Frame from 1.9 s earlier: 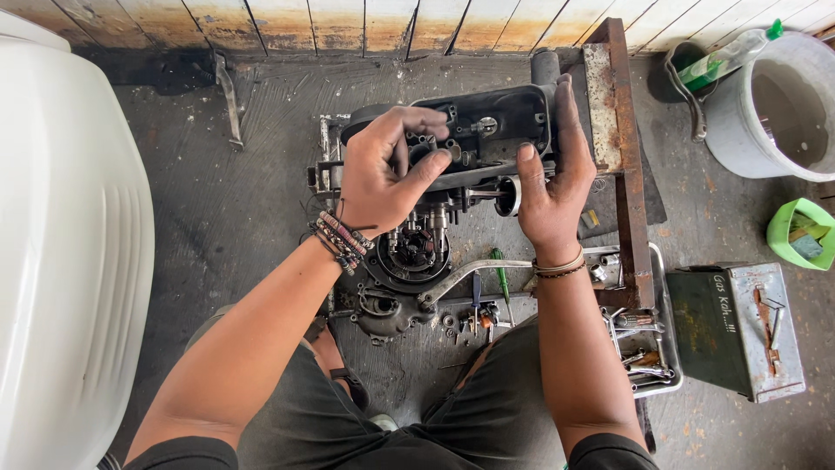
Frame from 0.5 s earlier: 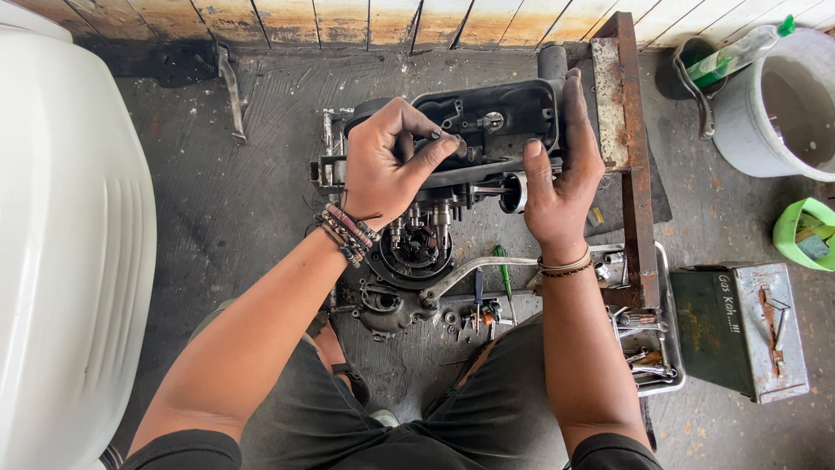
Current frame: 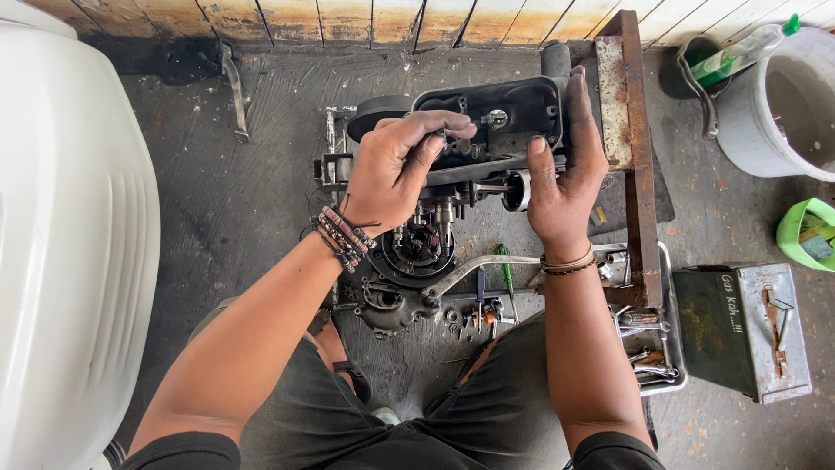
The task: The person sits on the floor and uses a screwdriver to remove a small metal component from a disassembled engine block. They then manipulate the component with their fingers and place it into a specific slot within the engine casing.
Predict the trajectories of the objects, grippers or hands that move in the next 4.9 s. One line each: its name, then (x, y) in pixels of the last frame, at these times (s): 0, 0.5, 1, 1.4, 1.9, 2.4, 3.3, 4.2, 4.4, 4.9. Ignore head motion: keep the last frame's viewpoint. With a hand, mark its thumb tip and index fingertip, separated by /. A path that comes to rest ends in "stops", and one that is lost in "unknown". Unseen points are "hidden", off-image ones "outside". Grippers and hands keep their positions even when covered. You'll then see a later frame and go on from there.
left hand: (441, 133)/(466, 120) (454, 132)/(439, 141) (462, 139)/(450, 127) (442, 134)/(472, 118) (460, 133)/(450, 138) (442, 135)/(465, 120) (459, 130)/(430, 146) (437, 131)/(456, 127) (447, 131)/(453, 120) (455, 132)/(441, 125)

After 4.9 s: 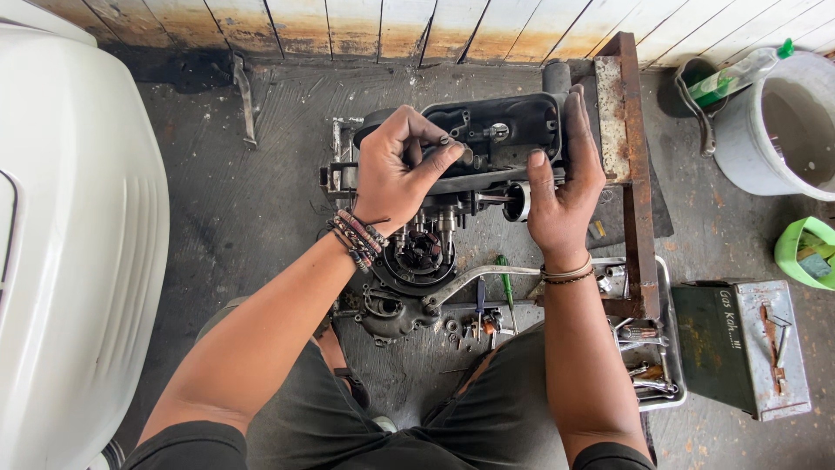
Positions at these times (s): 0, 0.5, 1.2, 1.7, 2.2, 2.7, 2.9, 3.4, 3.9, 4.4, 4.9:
left hand: (459, 144)/(446, 137) (444, 145)/(466, 137) (457, 143)/(443, 141) (449, 146)/(461, 117) (449, 145)/(456, 140) (455, 150)/(439, 150) (455, 149)/(460, 124) (447, 147)/(462, 143) (459, 141)/(438, 152) (444, 148)/(466, 127) (446, 146)/(456, 146)

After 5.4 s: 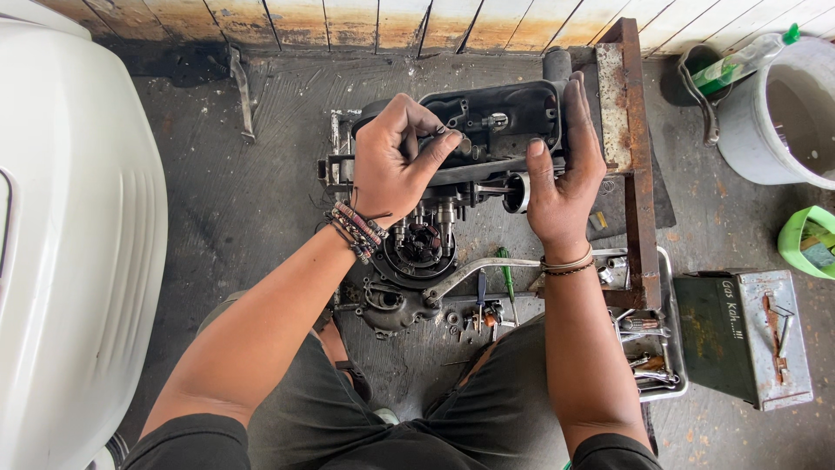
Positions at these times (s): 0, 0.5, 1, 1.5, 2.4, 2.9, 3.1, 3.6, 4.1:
left hand: (455, 132)/(433, 141) (441, 134)/(460, 126) (447, 134)/(444, 137) (439, 125)/(460, 117) (442, 140)/(458, 113) (450, 134)/(432, 147) (447, 139)/(453, 122) (446, 136)/(450, 136) (448, 136)/(453, 119)

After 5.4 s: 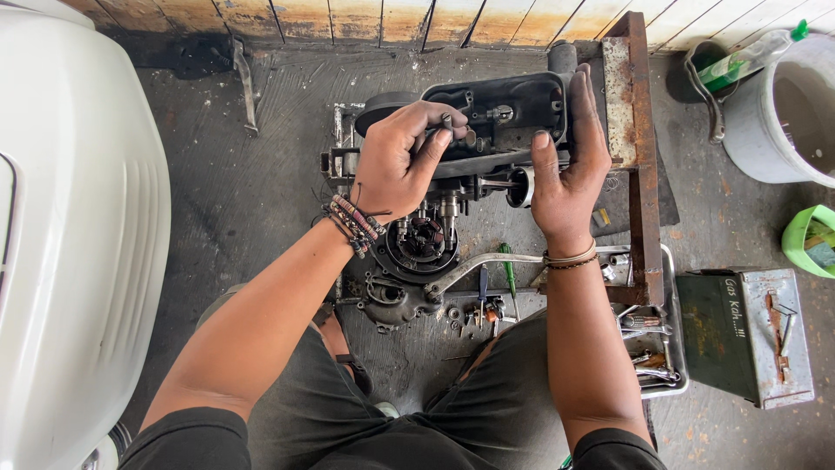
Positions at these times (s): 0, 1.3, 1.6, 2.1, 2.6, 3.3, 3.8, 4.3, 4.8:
long threaded metal bolt: (446, 121) (447, 123) (445, 123) (446, 122) (447, 118) (450, 127) (450, 126) (450, 124) (426, 90)
left hand: (449, 130)/(462, 126) (453, 123)/(456, 118) (457, 127)/(455, 119) (443, 123)/(467, 119) (447, 124)/(447, 118) (454, 134)/(460, 112) (451, 138)/(459, 107) (454, 136)/(460, 105) (437, 98)/(428, 62)

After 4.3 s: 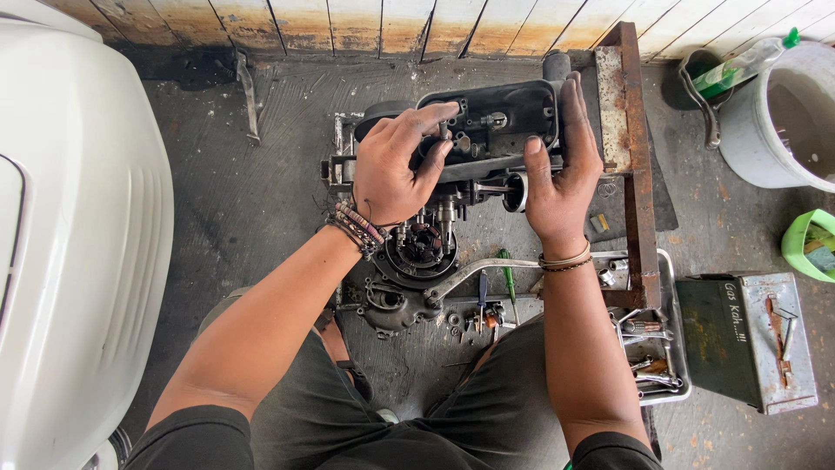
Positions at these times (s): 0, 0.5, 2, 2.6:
long threaded metal bolt: (444, 129) (419, 96) (563, 199) (515, 204)
left hand: (448, 140)/(453, 111) (429, 103)/(420, 69) (545, 202)/(538, 211) (503, 206)/(504, 199)
right hand: (534, 142)/(570, 88) (535, 143)/(568, 89) (590, 207)/(589, 200) (508, 208)/(514, 195)

